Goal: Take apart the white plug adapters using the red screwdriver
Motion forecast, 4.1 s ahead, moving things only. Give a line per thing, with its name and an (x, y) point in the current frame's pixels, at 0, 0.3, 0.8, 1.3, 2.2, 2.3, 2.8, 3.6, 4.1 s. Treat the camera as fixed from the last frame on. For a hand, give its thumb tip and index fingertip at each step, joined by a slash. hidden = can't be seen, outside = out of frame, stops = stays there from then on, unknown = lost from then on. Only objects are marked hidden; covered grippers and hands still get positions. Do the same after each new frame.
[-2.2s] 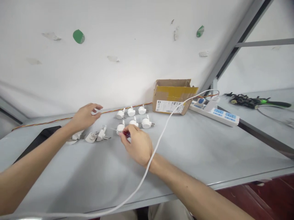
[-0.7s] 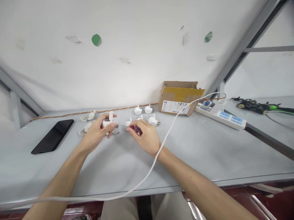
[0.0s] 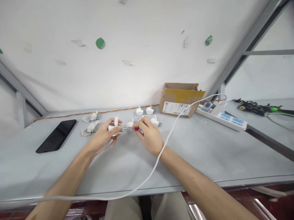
white plug adapter: (114, 126) (114, 127) (113, 127) (111, 126) stops
right hand: (136, 128)/(133, 128) (138, 128)/(133, 128) (133, 129)/(132, 130) (134, 125)/(135, 120) (136, 127)/(133, 128) (136, 126)/(133, 128) (136, 122)/(137, 123) (135, 124)/(136, 129) (135, 123)/(136, 128)

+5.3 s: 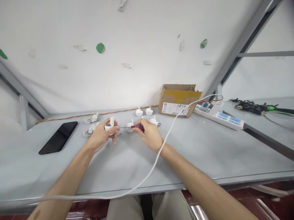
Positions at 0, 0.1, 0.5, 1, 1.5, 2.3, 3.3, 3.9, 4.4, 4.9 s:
red screwdriver: (133, 127) (134, 127) (133, 126) (133, 126) (134, 124) (134, 124) (132, 125) (136, 121) (134, 123) (131, 126)
white plug adapter: (110, 126) (111, 126) (110, 126) (109, 126) (107, 124) (108, 124) (108, 126) (104, 121) (108, 116) (110, 113)
left hand: (120, 127)/(117, 125) (120, 127)/(117, 125) (120, 127)/(117, 125) (119, 126)/(117, 125) (112, 119)/(114, 120) (112, 119)/(114, 122) (111, 121)/(116, 123) (110, 121)/(109, 120) unknown
right hand: (133, 127)/(135, 128) (133, 129)/(135, 125) (134, 127)/(135, 127) (134, 126)/(135, 126) (136, 125)/(137, 123) (135, 125)/(135, 123) (134, 126)/(134, 124) (137, 123)/(138, 121) (136, 125)/(137, 123) (133, 128)/(134, 125)

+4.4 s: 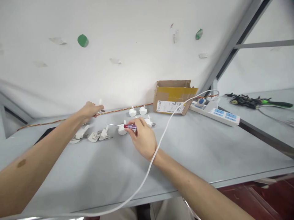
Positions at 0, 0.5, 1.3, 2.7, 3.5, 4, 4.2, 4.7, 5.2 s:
red screwdriver: (125, 126) (122, 129) (138, 118) (128, 123) (126, 125) (127, 125) (127, 125) (126, 126) (124, 125)
white plug adapter: (97, 119) (101, 115) hidden hidden hidden (84, 122) stops
white plug adapter: (122, 130) (122, 130) (122, 130) (101, 121) (99, 124) (102, 126) (101, 126) (102, 127) (99, 125)
right hand: (127, 128)/(128, 126) (124, 131)/(126, 128) (139, 119)/(140, 118) (129, 124)/(130, 123) (127, 127)/(127, 124) (129, 126)/(129, 125) (129, 127)/(129, 126) (127, 128)/(128, 126) (131, 122)/(130, 125)

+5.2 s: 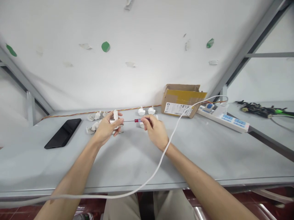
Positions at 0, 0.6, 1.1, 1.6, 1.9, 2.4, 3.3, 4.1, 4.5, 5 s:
right hand: (143, 118)/(141, 121) (143, 121)/(141, 121) (140, 120)/(139, 123) (139, 123)/(140, 123) (138, 123)/(139, 119) (140, 123)/(139, 121) (139, 123)/(140, 117) (141, 122)/(141, 121) (141, 119)/(140, 121) (138, 124)/(140, 119)

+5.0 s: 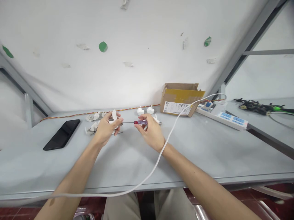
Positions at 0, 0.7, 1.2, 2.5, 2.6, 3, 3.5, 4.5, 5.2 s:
red screwdriver: (136, 122) (136, 127) (137, 125) (132, 131) (133, 132) (133, 132) (134, 131) (140, 122) (140, 120)
white plug adapter: (113, 120) (114, 120) (114, 122) (120, 111) (120, 112) (120, 112) (122, 113) (128, 113) (127, 113)
left hand: (123, 118)/(120, 117) (124, 119)/(121, 118) (116, 112)/(120, 115) (125, 107)/(120, 108) (124, 108)/(119, 108) (121, 109)/(119, 105) (121, 117)/(122, 111) (122, 117)/(125, 114) (122, 118)/(124, 115)
right hand: (137, 124)/(138, 119) (134, 128)/(135, 127) (137, 126)/(137, 125) (132, 132)/(135, 132) (132, 132)/(135, 132) (132, 133)/(135, 133) (134, 133)/(136, 133) (140, 122)/(142, 123) (140, 121)/(141, 121)

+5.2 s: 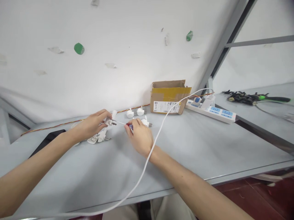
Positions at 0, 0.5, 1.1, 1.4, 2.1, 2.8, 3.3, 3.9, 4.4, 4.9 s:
red screwdriver: (127, 125) (127, 125) (126, 124) (128, 126) (130, 125) (128, 127) (129, 126) (139, 117) (137, 120) (130, 124)
white plug adapter: (133, 123) (133, 123) (133, 123) (133, 123) (133, 123) (133, 123) (133, 124) (133, 125) (107, 122) (102, 126)
left hand: (108, 124)/(111, 121) (108, 124)/(109, 120) (108, 124)/(112, 120) (108, 124)/(112, 121) (107, 121)/(109, 118) (107, 121)/(111, 116) (110, 117)/(111, 114) (133, 130)/(132, 124) (107, 122)/(109, 120) (112, 123)/(113, 119)
right hand: (127, 126)/(129, 126) (127, 126)/(129, 126) (129, 125)/(130, 127) (129, 127)/(129, 126) (132, 126)/(132, 125) (130, 129)/(131, 127) (131, 127)/(132, 126) (137, 115)/(136, 116) (132, 118)/(132, 121) (128, 124)/(128, 124)

